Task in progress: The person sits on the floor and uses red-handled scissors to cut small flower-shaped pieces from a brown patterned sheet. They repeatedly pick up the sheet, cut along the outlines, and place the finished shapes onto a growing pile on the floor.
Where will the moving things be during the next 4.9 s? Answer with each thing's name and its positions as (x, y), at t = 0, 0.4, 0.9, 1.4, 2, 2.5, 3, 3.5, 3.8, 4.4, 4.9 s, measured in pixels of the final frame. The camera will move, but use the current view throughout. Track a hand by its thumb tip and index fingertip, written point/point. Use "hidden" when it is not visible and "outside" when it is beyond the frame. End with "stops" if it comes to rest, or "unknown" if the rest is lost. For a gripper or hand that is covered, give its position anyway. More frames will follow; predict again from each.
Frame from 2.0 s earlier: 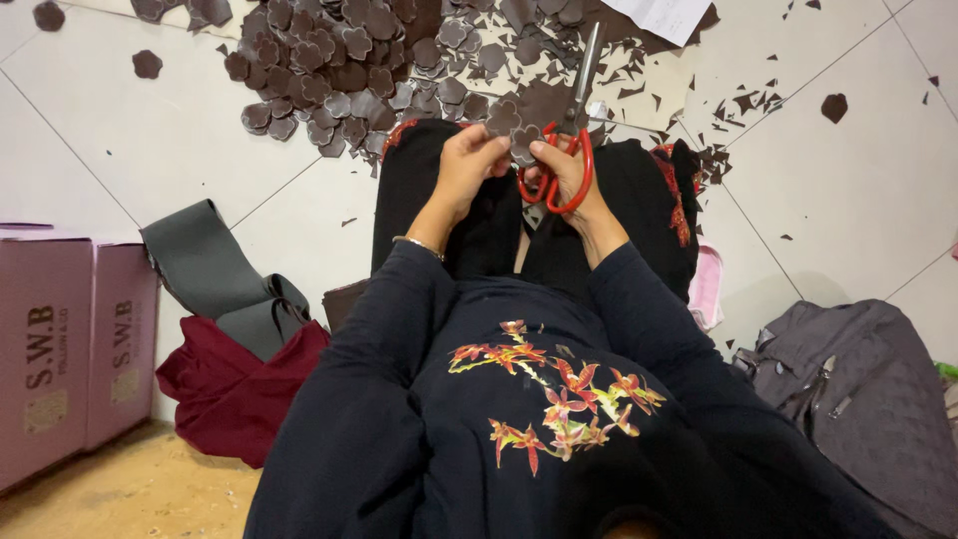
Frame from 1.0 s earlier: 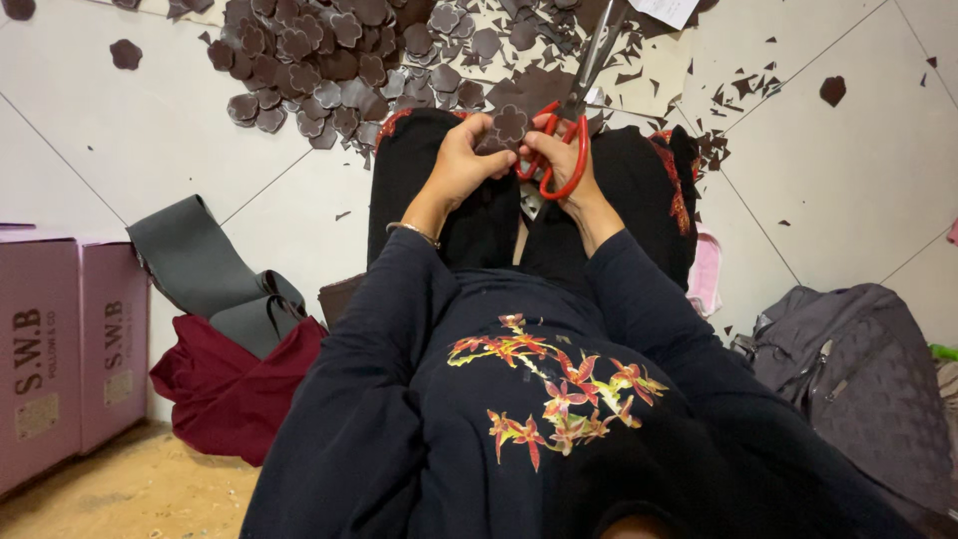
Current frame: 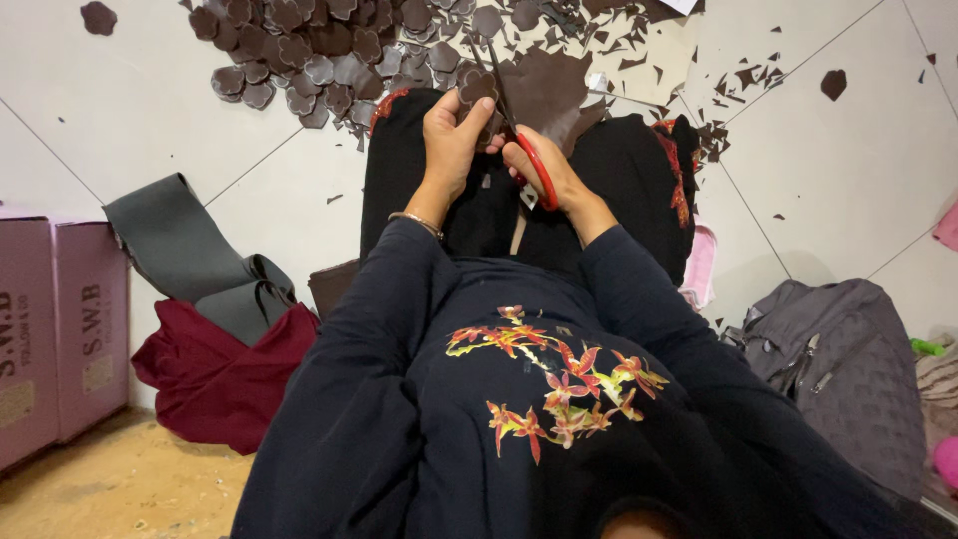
red-handled scissors: (512, 129) (513, 128) (513, 128) (513, 130) (527, 117) (548, 101) (547, 102) (546, 103) (547, 101) (525, 112) (513, 122)
brown flower-outlined leather piece: (477, 90) (481, 91) (479, 88) (477, 88) (474, 87) (502, 114) (502, 123) (499, 115) (497, 110) (473, 71) (479, 65)
left hand: (488, 100)/(491, 98) (489, 101)/(491, 99) (489, 99)/(491, 98) (486, 99)/(490, 97) (486, 102)/(488, 100) (512, 130)/(507, 129) (516, 138)/(511, 135) (507, 123)/(503, 120) (503, 117)/(500, 100) (471, 83)/(470, 75) (483, 78)/(474, 57)
right hand: (505, 146)/(496, 147) (512, 142)/(500, 149) (518, 134)/(498, 148) (524, 134)/(512, 162) (533, 124)/(514, 147) (525, 123)/(527, 132) (526, 125)/(527, 137) (524, 127)/(527, 138) (524, 125)/(527, 139) (529, 117)/(502, 131) (517, 135)/(495, 141)

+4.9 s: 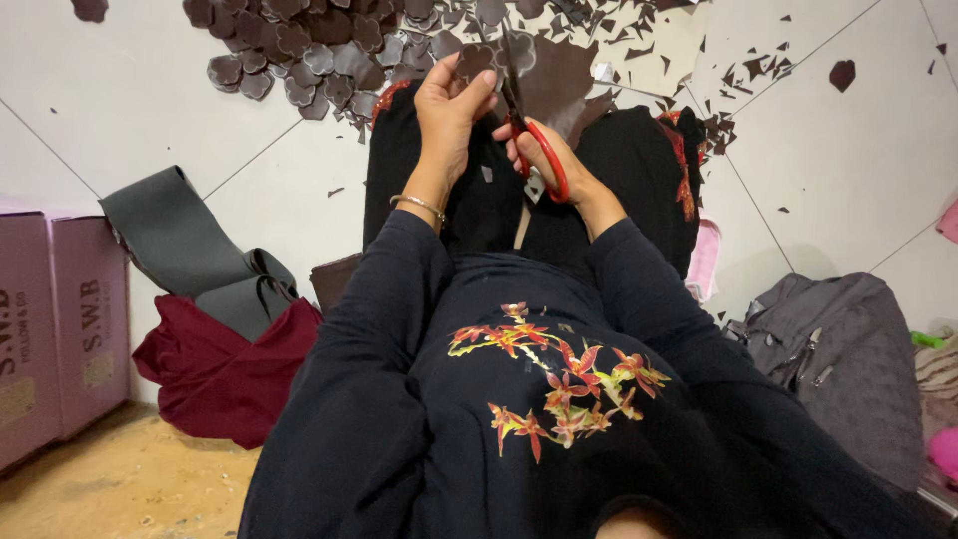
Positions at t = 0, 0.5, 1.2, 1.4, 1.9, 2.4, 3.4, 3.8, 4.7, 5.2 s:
brown flower-outlined leather piece: (484, 61) (487, 67) (485, 64) (485, 64) (489, 70) (490, 69) (490, 73) (487, 72) (466, 82) (461, 79)
left hand: (487, 75)/(478, 53) (499, 81)/(479, 53) (499, 76)/(476, 51) (498, 75)/(480, 58) (494, 76)/(487, 83) (496, 76)/(488, 81) (496, 80)/(489, 86) (494, 79)/(486, 87) (475, 86)/(472, 88) (468, 83)/(467, 86)
right hand: (522, 134)/(499, 138) (527, 135)/(500, 139) (541, 130)/(509, 153) (542, 129)/(514, 157) (551, 136)/(505, 161) (548, 127)/(512, 162) (543, 128)/(516, 162) (542, 128)/(517, 161) (535, 138)/(529, 169) (532, 136)/(529, 167)

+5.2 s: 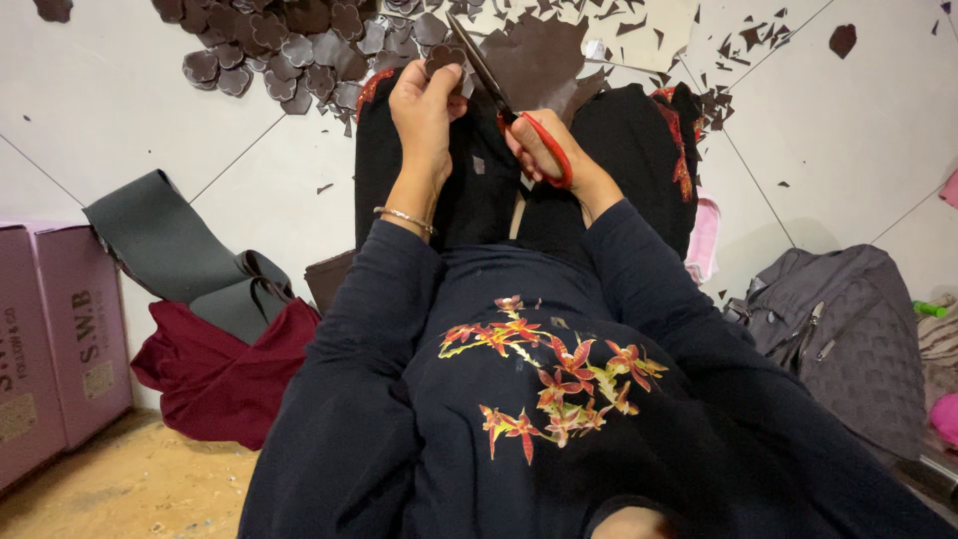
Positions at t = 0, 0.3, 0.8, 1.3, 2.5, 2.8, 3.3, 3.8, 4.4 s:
red-handled scissors: (506, 114) (510, 105) (507, 112) (505, 113) (512, 102) (533, 91) (506, 109) stops
brown flower-outlined leather piece: (445, 61) (459, 63) (466, 71) (464, 70) (463, 71) (481, 92) (462, 68) stops
left hand: (452, 66)/(451, 69) (464, 68)/(461, 70) (470, 78)/(469, 77) (465, 79)/(466, 80) (468, 81)/(467, 76) (486, 101)/(482, 84) (464, 75)/(451, 66) (472, 74)/(461, 67) (473, 77)/(460, 65)
right hand: (522, 120)/(520, 153) (514, 113)/(492, 129) (509, 120)/(489, 133) (519, 119)/(499, 148) (507, 121)/(496, 127) (509, 115)/(510, 119) (506, 119)/(489, 123) (504, 123)/(486, 127) (513, 121)/(494, 140)

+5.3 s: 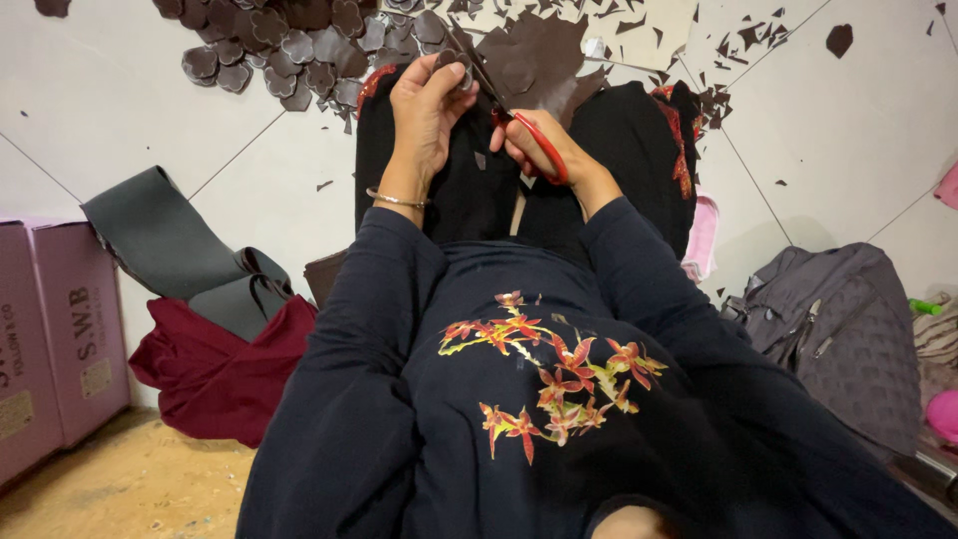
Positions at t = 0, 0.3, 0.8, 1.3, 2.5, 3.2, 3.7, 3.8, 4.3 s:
red-handled scissors: (501, 112) (500, 111) (506, 114) (547, 80) (572, 61) (522, 92) (526, 130) (532, 139) (565, 174)
brown flower-outlined leather piece: (452, 66) (446, 63) (447, 62) (489, 91) (473, 56) (477, 78) (473, 75) (482, 79) (513, 129)
left hand: (457, 68)/(455, 62) (454, 65)/(451, 61) (454, 69)/(444, 58) (483, 90)/(489, 85) (458, 66)/(459, 46) (475, 79)/(473, 59) (479, 73)/(475, 41) (486, 78)/(482, 43) (523, 125)/(490, 77)
right hand: (515, 122)/(502, 149) (510, 124)/(508, 150) (518, 119)/(505, 150) (521, 98)/(514, 104) (539, 74)/(533, 90) (510, 108)/(499, 120) (525, 146)/(506, 153) (531, 160)/(511, 166) (591, 215)/(538, 209)

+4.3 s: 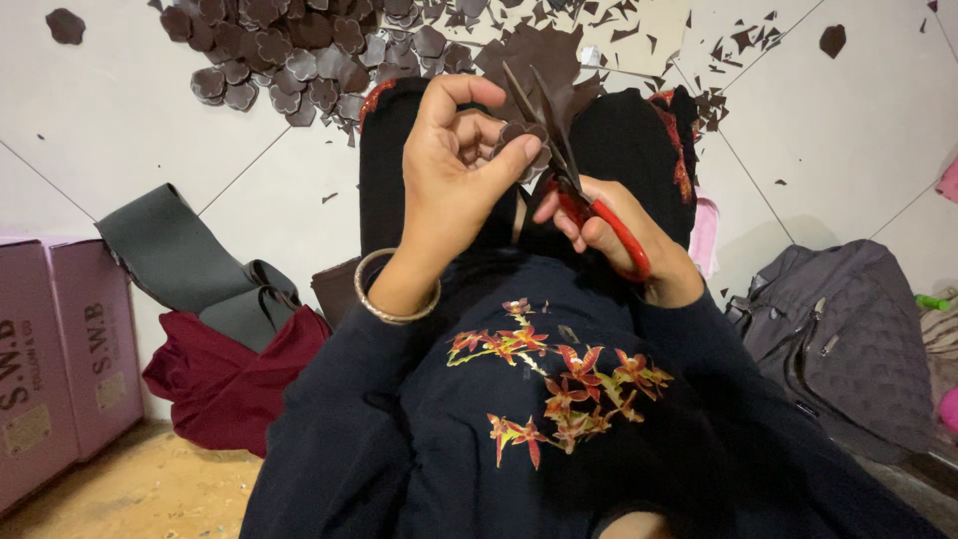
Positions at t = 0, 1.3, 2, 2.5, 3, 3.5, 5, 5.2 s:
red-handled scissors: (572, 189) (603, 168) (618, 189) (596, 186) (590, 178) (611, 188) (571, 233) (567, 236)
brown leather flower cutout: hidden hidden hidden (248, 99) (329, 32) (532, 208) (520, 181) (511, 181)
right hand: (600, 230)/(546, 222) (613, 189)/(582, 209) (628, 211)/(597, 226) (598, 208)/(581, 223) (574, 201)/(567, 210) (562, 218)/(562, 220) (587, 290)/(538, 239) (588, 296)/(535, 245)

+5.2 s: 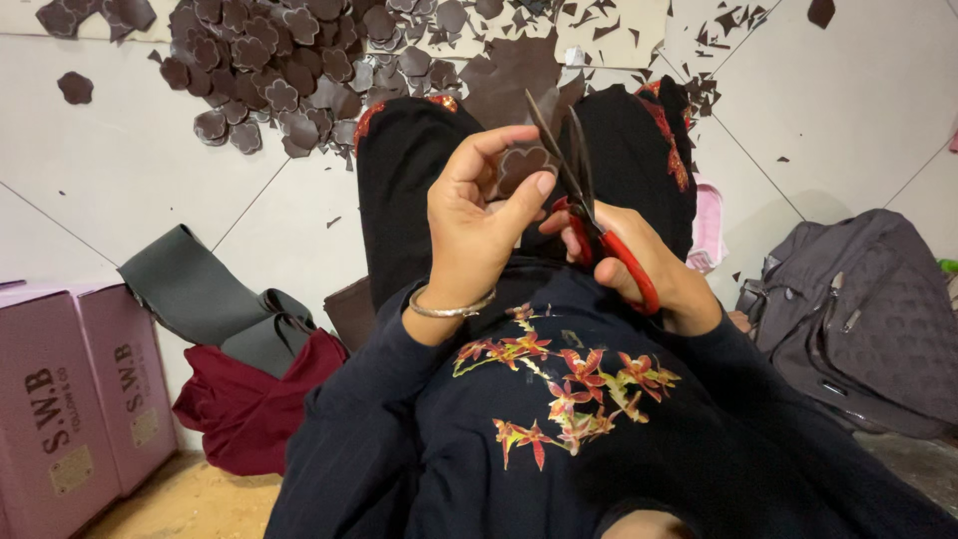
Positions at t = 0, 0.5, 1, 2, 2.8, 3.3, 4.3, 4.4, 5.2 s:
red-handled scissors: (585, 219) (582, 237) (588, 244) (590, 242) (582, 237) (581, 233) (586, 222) (589, 222) (596, 215)
brown leather flower cutout: (525, 169) (487, 139) (486, 142) (491, 147) (493, 147) (512, 162) (521, 167) stops
left hand: (543, 178)/(530, 137) (508, 153)/(480, 111) (511, 156)/(481, 117) (511, 158)/(494, 117) (512, 154)/(500, 132) (526, 168)/(503, 143) (535, 173)/(514, 150) (534, 171)/(517, 146) (542, 172)/(529, 158)
right hand: (613, 275)/(553, 232) (594, 288)/(565, 254) (597, 294)/(577, 263) (599, 290)/(589, 264) (579, 284)/(568, 245) (602, 277)/(563, 248) (612, 268)/(581, 253) (610, 264)/(577, 243) (625, 263)/(571, 232)

